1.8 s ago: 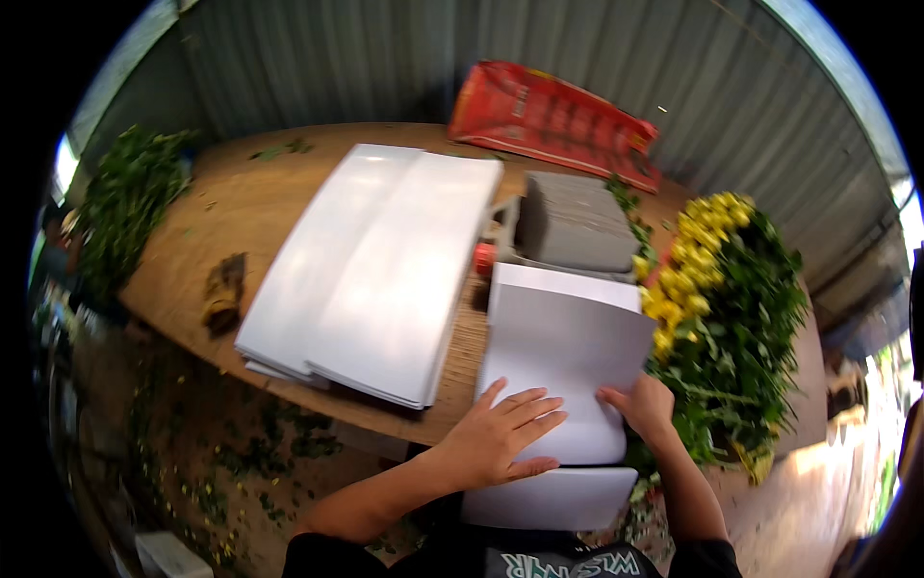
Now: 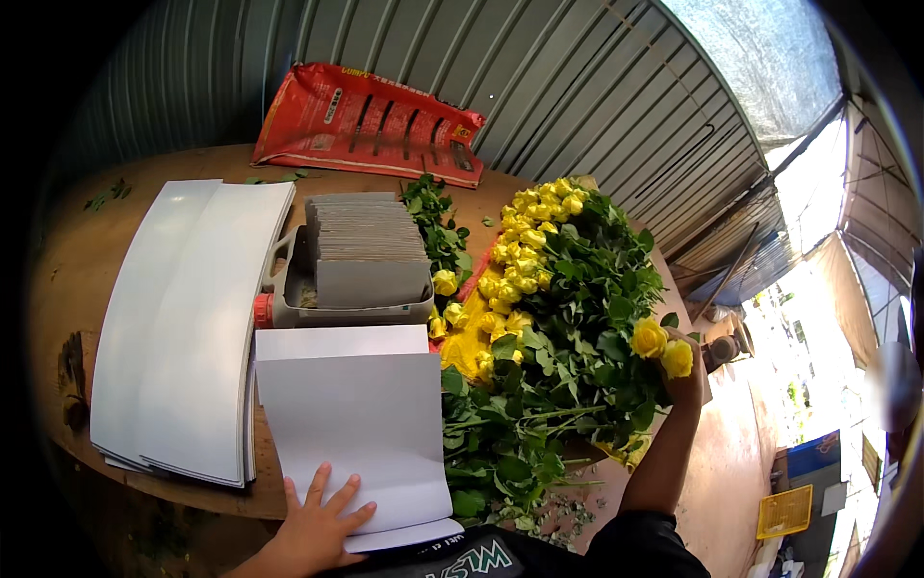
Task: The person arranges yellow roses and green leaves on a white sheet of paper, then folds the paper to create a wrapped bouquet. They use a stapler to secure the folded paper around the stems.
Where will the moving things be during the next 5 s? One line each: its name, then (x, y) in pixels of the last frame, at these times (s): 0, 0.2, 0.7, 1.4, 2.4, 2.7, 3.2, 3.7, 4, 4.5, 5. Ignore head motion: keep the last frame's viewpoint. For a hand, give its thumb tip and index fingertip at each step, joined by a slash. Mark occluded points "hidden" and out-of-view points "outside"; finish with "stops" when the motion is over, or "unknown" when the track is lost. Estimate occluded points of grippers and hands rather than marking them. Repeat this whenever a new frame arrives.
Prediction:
white corrugated wrapping sheet: (355, 441) (363, 442) (368, 426) (356, 420) stops
pair of yellow roses: (661, 351) (674, 414) (384, 517) (370, 501) (355, 513) (358, 515) (357, 516) (374, 520) stops
pair of yellow roses: hidden hidden hidden hidden hidden hidden hidden (543, 346) (606, 300) (568, 342) (683, 380)
left hand: (369, 562)/(373, 513) (382, 555)/(377, 509) (359, 499)/(366, 481) (340, 472)/(356, 457) (350, 495)/(348, 482) (343, 477)/(345, 478) (351, 515)/(345, 493) (359, 543)/(346, 497) stops
right hand: (637, 346)/(638, 332) (681, 401)/(670, 388) (401, 525)/(388, 504) (386, 487)/(379, 475) (372, 518)/(371, 500) (377, 507)/(376, 494) (368, 533)/(369, 501) (541, 361)/(539, 354) (597, 309)/(604, 300) (577, 354)/(576, 340) (678, 375)/(680, 361)

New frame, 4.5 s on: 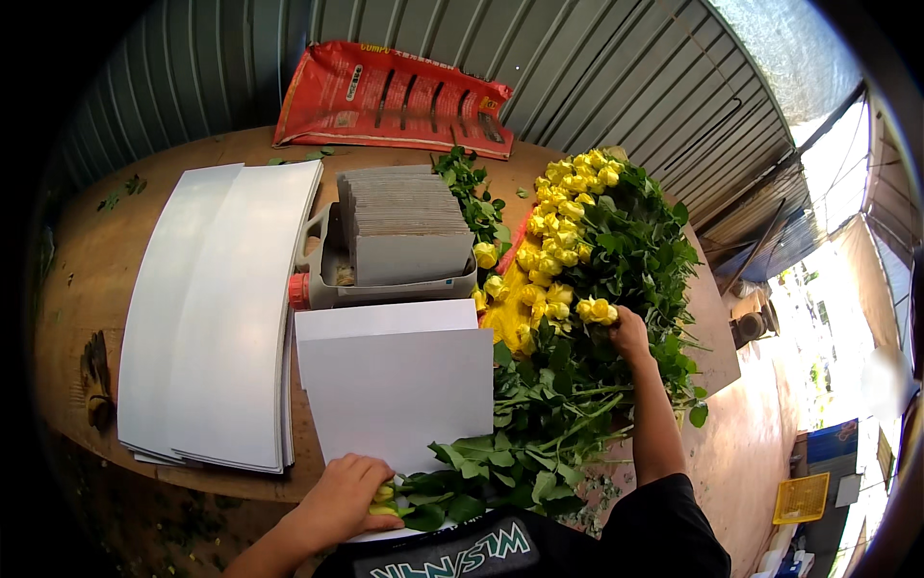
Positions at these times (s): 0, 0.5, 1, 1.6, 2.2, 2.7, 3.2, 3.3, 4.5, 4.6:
pair of yellow roses: (416, 501) (419, 498) (416, 501) (381, 487) (380, 496) hidden hidden hidden hidden hidden
pair of yellow roses: (603, 314) (717, 354) (741, 353) (396, 425) (391, 440) (384, 443) stops
single yellow rose: hidden hidden hidden hidden hidden hidden hidden hidden (584, 230) (591, 205)
left hand: (401, 524)/(390, 480) (400, 522)/(389, 478) (398, 522)/(387, 477) (409, 503)/(399, 490) (410, 501)/(399, 482) (397, 510)/(396, 485) (391, 508)/(391, 488) (391, 508)/(391, 490) (386, 504)/(389, 490) (386, 502)/(388, 488)
right hand: (612, 326)/(611, 311) (713, 349)/(714, 334) (738, 351)/(740, 350) (424, 437)/(407, 400) (412, 451)/(397, 419) (422, 449)/(409, 407) (580, 311)/(574, 307) (585, 295)/(576, 292) (599, 239)/(593, 229) (602, 213)/(597, 205)

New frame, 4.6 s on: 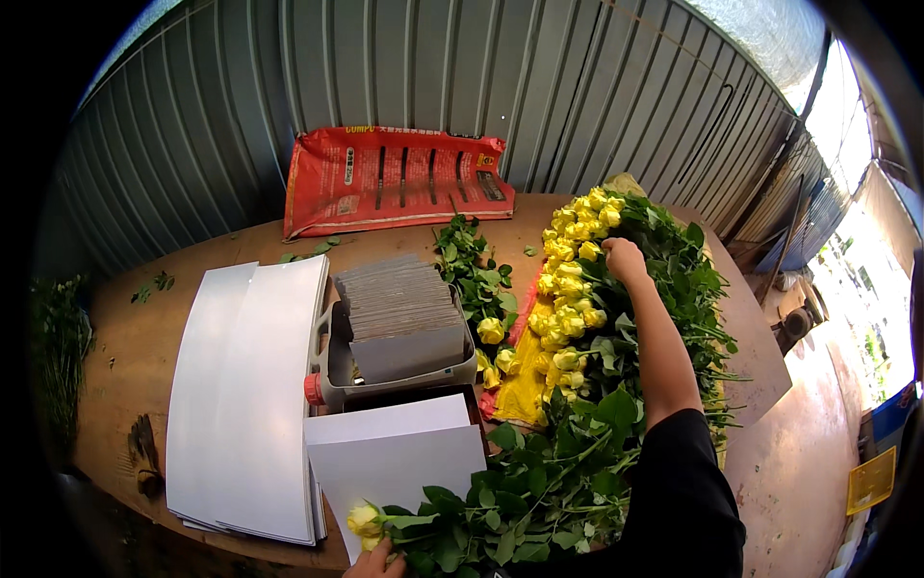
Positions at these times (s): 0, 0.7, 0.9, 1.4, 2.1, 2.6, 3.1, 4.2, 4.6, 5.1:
pair of yellow roses: (390, 526) (392, 521) (391, 522) (393, 517) (404, 508) (393, 509) (386, 509) (395, 526) stops
single yellow rose: (595, 253) (693, 285) (708, 298) (791, 268) (397, 468) (402, 473) (385, 487) (388, 491) (384, 494) (383, 498)
left hand: (396, 575)/(399, 564) (396, 569)/(397, 562) (397, 570)/(397, 564) (417, 577)/(401, 553) (425, 572)/(414, 551) (412, 561)/(407, 552) (411, 563)/(402, 552) (348, 484)/(345, 485) (346, 485)/(341, 489) (381, 524)/(384, 512)
right hand: (607, 259)/(602, 251) (682, 279)/(676, 265) (698, 301)/(694, 278) (791, 286)/(797, 250) (415, 508)/(407, 499) (425, 513)/(421, 510) (407, 494)/(406, 490) (410, 501)/(410, 497) (408, 502)/(407, 495) (411, 499)/(407, 490)

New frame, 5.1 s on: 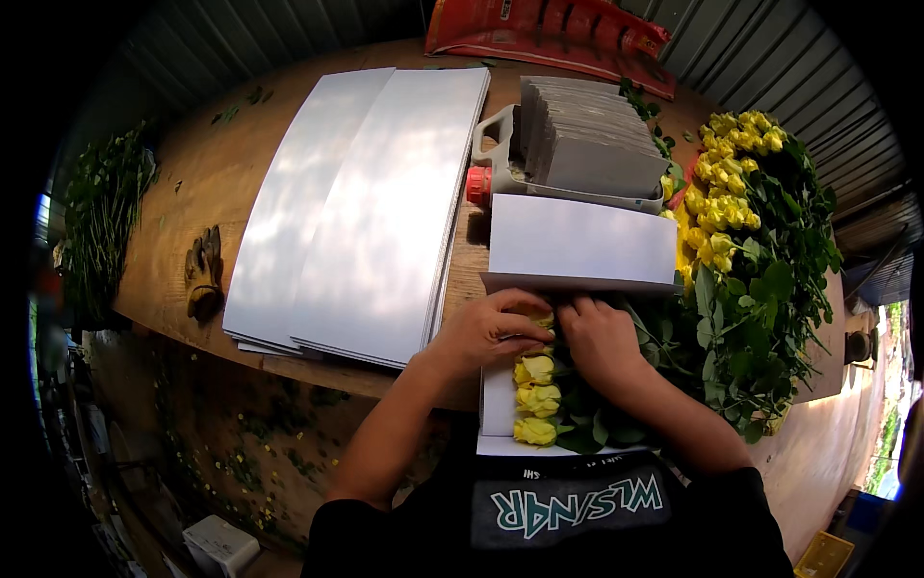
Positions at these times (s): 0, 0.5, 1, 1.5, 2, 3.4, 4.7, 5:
white corrugated wrapping sheet: (570, 303) (570, 303) (570, 303) (570, 303) (570, 303) (570, 303) (570, 303) (548, 405)
square cardboard divider: (605, 169) (605, 169) (605, 169) (605, 169) (604, 171) (590, 358) (569, 377) (582, 363)
left hand: (539, 349)/(550, 334) (538, 346)/(550, 336) (549, 418)/(546, 342) (540, 425)/(542, 341) (541, 424)/(539, 340) (524, 383)/(520, 345) (579, 396)/(581, 311) unknown
right hand: (572, 327)/(569, 316) (580, 406)/(579, 400) (569, 412)/(571, 397) (552, 436)/(562, 398) (654, 165)/(659, 153) (636, 407)/(668, 324) (599, 401)/(606, 346) (561, 499)/(553, 485)

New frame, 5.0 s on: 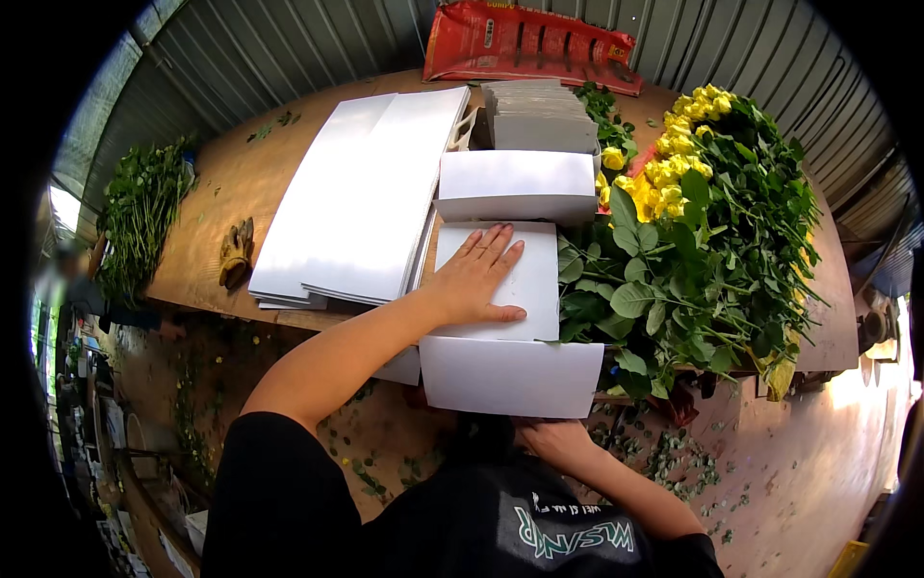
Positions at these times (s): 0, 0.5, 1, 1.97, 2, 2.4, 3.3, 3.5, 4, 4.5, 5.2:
white corrugated wrapping sheet: (508, 340) (511, 281) (514, 274) (522, 277) (523, 277) (527, 277) (505, 272) (504, 278) (515, 277) (516, 280) (511, 287)
square cardboard divider: (506, 262) (519, 238) (472, 220) (472, 220) (472, 220) (472, 220) hidden hidden hidden hidden hidden
right hand: (525, 437)/(516, 422) (466, 357)/(482, 310) (514, 303)/(520, 307) (536, 205)/(538, 187) (523, 187)/(521, 163) (505, 206)/(503, 199) (519, 270)/(489, 258) (535, 274)/(494, 260) (542, 185)/(536, 178) (512, 238)/(506, 206) (540, 246)/(545, 175)

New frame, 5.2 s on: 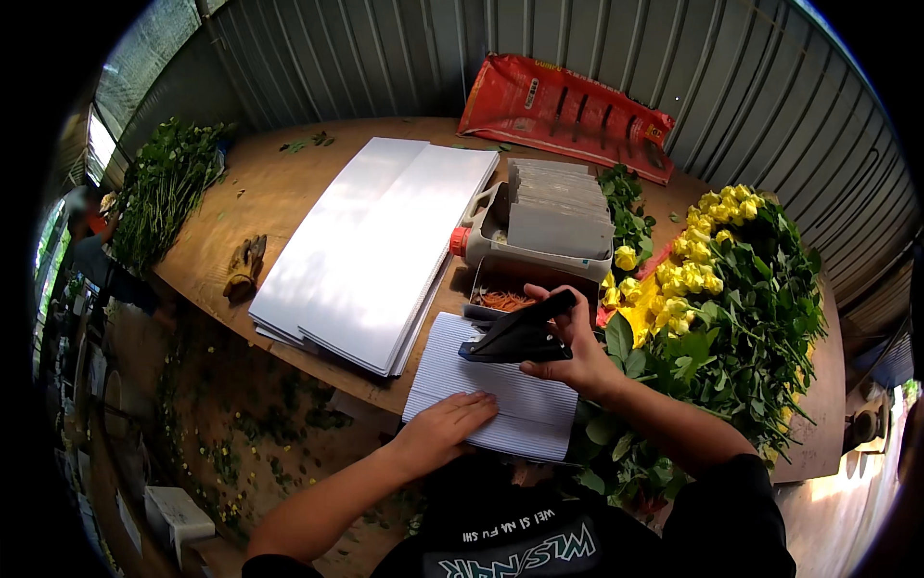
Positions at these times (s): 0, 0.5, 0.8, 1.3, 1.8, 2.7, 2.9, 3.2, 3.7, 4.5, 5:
black and blue stapler: (520, 335) (513, 380) (551, 360) (600, 441) (607, 442) (407, 319) (396, 338) (396, 398) (402, 386) (398, 329) (400, 318)
left hand: (469, 447)/(494, 410) (483, 441)/(501, 412) (488, 447)/(508, 412) (482, 448)/(503, 413) (485, 447)/(507, 414) (430, 380)/(394, 316) (405, 391)/(396, 338) (373, 433)/(405, 382) (374, 409)/(376, 392) (414, 334)/(419, 356) (410, 322)/(420, 349)
right hand: (528, 366)/(551, 289) (545, 443)/(570, 368) (576, 420)/(586, 385) (619, 485)/(626, 474) (622, 471)/(651, 460) (410, 342)/(414, 315) (408, 330)/(422, 289) (419, 320)/(432, 288) (413, 319)/(421, 291) (463, 305)/(476, 316) (461, 314)/(470, 325)

